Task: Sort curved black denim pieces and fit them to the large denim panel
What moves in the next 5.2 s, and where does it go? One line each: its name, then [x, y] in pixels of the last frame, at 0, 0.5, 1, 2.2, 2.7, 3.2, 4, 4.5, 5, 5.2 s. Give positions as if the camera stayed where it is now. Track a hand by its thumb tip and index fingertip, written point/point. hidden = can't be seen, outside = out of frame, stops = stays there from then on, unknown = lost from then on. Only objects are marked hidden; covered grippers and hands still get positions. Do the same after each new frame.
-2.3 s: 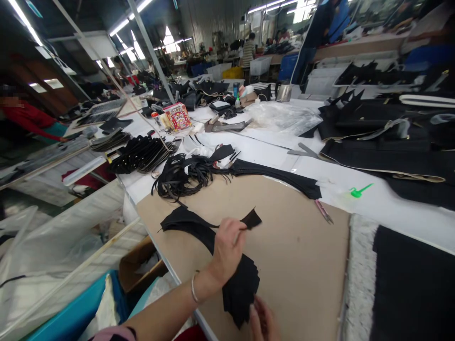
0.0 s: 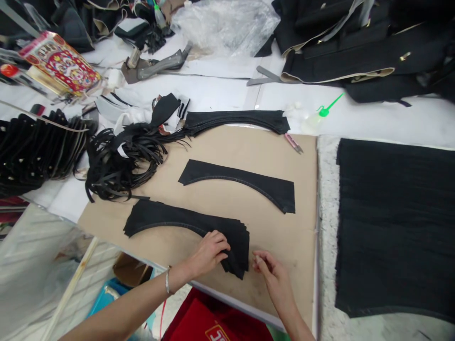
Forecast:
curved black denim piece: [193, 221] [194, 222] [188, 218] [194, 217] [218, 220] [247, 180] [242, 180] [247, 181] [244, 181] [238, 176]
left hand: [227, 257]/[229, 254] [227, 257]/[228, 258] [217, 217]/[220, 218] [220, 230]/[228, 229] [196, 214]/[209, 216] [182, 176]/[179, 173] [190, 175]/[187, 176] [187, 176]/[185, 175] [188, 175]/[185, 175] [189, 172]/[179, 166]
right hand: [258, 256]/[253, 255] [241, 275]/[231, 264] [239, 272]/[231, 265] [257, 229]/[249, 225] unknown

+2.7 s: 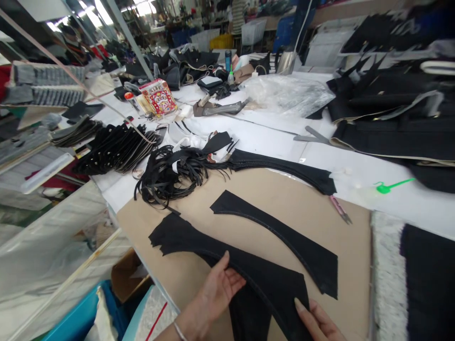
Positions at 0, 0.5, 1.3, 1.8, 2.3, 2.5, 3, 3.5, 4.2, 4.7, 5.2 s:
curved black denim piece: [243, 266] [287, 234] [278, 230] [280, 232] [276, 231] [274, 225] [274, 228] [279, 230] stops
left hand: [229, 252]/[240, 260] [221, 206]/[220, 203] [225, 206]/[222, 205] [222, 206]/[221, 204] [224, 206]/[221, 204] [227, 203]/[220, 194] [265, 234]/[276, 229] [267, 241]/[274, 232] [250, 317]/[254, 317] [249, 313]/[251, 314] [252, 290]/[251, 297]

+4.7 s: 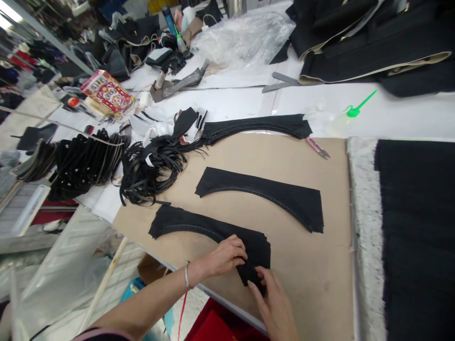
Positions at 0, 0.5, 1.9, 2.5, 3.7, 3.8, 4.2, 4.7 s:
curved black denim piece: [215, 230] [211, 228] [259, 193] [260, 186] [260, 189] [262, 187] [260, 186] [257, 187]
left hand: [246, 263]/[248, 263] [244, 244]/[245, 250] [193, 186]/[194, 182] [202, 182]/[196, 183] [199, 188]/[198, 192] [200, 188]/[198, 192] [211, 188]/[209, 181] [223, 192]/[225, 185]
right hand: [254, 283]/[254, 271] [256, 280]/[256, 269] [315, 218]/[310, 213] [316, 207]/[318, 213] unknown

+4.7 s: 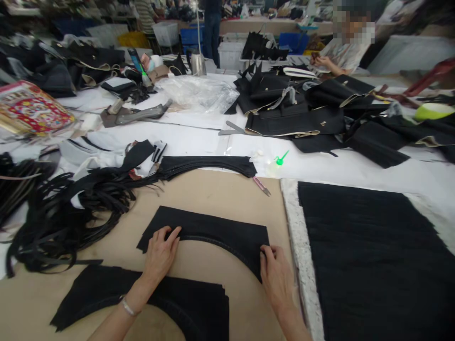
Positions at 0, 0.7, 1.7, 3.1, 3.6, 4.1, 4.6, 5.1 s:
curved black denim piece: [156, 292] [156, 292] [157, 296] [149, 294] [196, 279] [206, 239] [204, 236] [218, 236]
left hand: [177, 239]/[180, 228] [192, 340]/[198, 319] [193, 326]/[197, 328] [119, 277]/[126, 272] [119, 279]/[113, 278] [139, 238]/[137, 238] [149, 236]/[144, 240] [147, 237]/[144, 241]
right hand: [267, 255]/[264, 249] [235, 317]/[229, 314] outside/[202, 339] [189, 307]/[195, 288] unknown

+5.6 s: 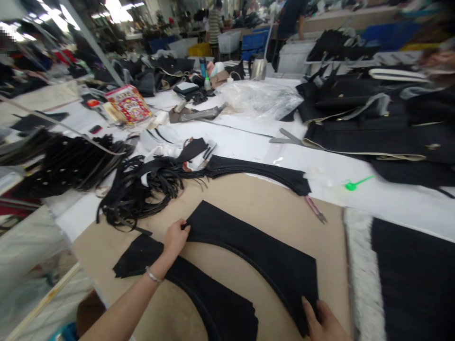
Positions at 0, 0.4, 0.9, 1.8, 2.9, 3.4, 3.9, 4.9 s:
curved black denim piece: [193, 281] [193, 281] [193, 281] [193, 281] [189, 286] [222, 289] [249, 257] [240, 250]
left hand: [187, 227]/[186, 226] [207, 237]/[212, 227] [220, 251]/[226, 242] outside [202, 324]/[206, 333] [148, 258]/[146, 254] [182, 232]/[181, 227] [190, 229]/[185, 232]
right hand: [304, 299]/[306, 307] [313, 302]/[317, 304] [312, 308]/[307, 296] outside [231, 328]/[230, 309] unknown

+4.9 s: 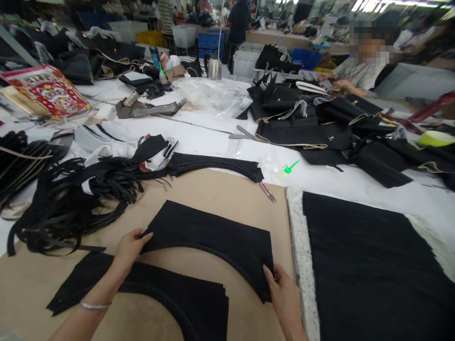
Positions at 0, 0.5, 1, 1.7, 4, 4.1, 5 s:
curved black denim piece: [212, 241] [220, 243] [220, 242] [214, 242] outside outside outside
left hand: [157, 232]/[151, 237] [152, 234]/[148, 239] [151, 236]/[147, 240] [158, 233]/[158, 226] unknown

